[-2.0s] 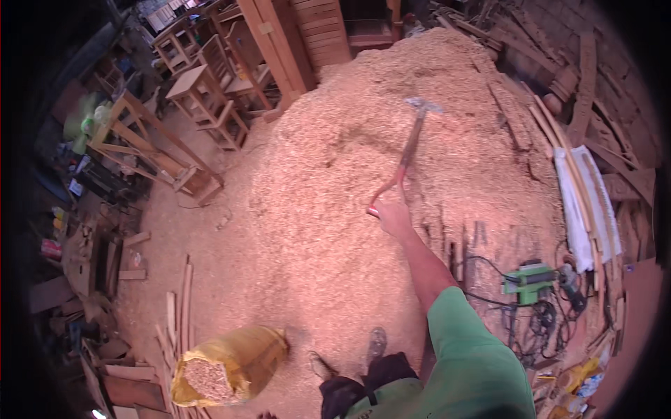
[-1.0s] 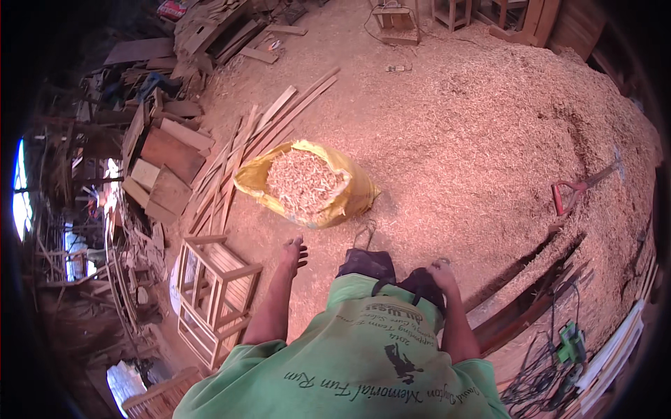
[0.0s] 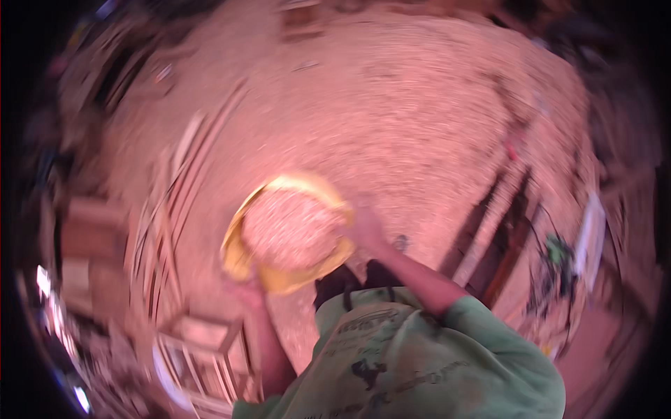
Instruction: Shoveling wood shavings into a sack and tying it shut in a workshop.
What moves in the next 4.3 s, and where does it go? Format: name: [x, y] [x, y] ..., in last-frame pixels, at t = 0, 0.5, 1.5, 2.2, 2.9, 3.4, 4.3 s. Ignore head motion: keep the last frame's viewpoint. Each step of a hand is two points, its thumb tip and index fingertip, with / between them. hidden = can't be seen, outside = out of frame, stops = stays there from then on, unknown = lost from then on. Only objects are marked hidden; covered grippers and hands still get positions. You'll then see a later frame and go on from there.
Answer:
yellow sack of wood shavings: [290, 233] [296, 225] [333, 234] [347, 232] [350, 229] [361, 238] [361, 238]
left hand: [249, 265]/[226, 271] [228, 234]/[228, 229] [256, 235]/[259, 235] [273, 237]/[273, 235] [312, 233]/[299, 226] [591, 364]/[588, 357] [535, 309]/[541, 299]
right hand: [340, 226]/[353, 197] [367, 201]/[363, 197] [414, 222]/[411, 219] [425, 229]/[422, 226] [468, 283]/[464, 281] [518, 280]/[518, 279] [534, 305]/[531, 301]

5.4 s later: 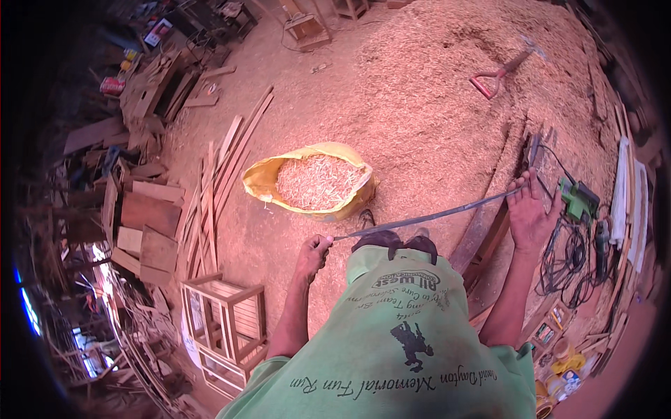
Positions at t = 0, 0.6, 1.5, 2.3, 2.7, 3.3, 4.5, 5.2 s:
yellow sack of wood shavings: [312, 181] [310, 179] [318, 177] [311, 170] [307, 168] [302, 164] stops
black rubber strap: [428, 218] [402, 188] [379, 162] [383, 166] [375, 140] [362, 141] [335, 127] [332, 130]
left hand: [333, 240]/[329, 250] [348, 189]/[346, 183] [360, 191]/[356, 179] [351, 157]/[352, 155] [357, 153]/[354, 151] [341, 139]/[333, 128] [329, 157]/[326, 154] [338, 142]/[331, 134]
right hand: [557, 193]/[533, 175] [435, 163]/[441, 159] [376, 152]/[376, 154] [391, 171]/[390, 167] [351, 170]/[362, 146] [339, 143]/[349, 141] [326, 135]/[330, 143] [328, 137]/[335, 142]

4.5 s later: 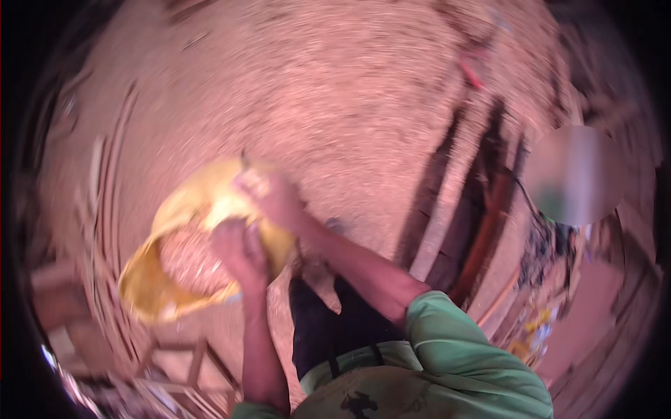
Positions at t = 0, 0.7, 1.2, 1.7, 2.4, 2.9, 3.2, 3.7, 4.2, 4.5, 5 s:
yellow sack of wood shavings: [201, 243] [195, 242] [204, 235] [226, 225] [208, 236] [204, 241] [206, 237] [217, 224] [222, 216] [222, 214] [216, 230]
black rubber strap: [247, 162] [248, 179] [283, 167] [413, 162] [305, 137] [241, 231] [237, 223] [297, 223] [249, 169] [215, 222] [208, 230]
left hand: [254, 230]/[246, 223] [260, 191]/[241, 178] [271, 193]/[267, 187] [302, 214]/[270, 175] [293, 188]/[280, 196] [286, 195]/[281, 185] [285, 198]/[262, 184] [282, 201]/[280, 190] [294, 205]/[287, 194] [296, 203]/[290, 205] [310, 197]/[309, 198]
right hand: [236, 189]/[244, 195] [246, 200]/[258, 199] [273, 198]/[278, 201] [417, 159]/[411, 152] [322, 143]/[316, 138] [257, 187]/[248, 191] [270, 178]/[266, 182] [310, 243]/[303, 240] [242, 326]/[236, 315] [176, 251]/[191, 226] [237, 220]/[242, 206]

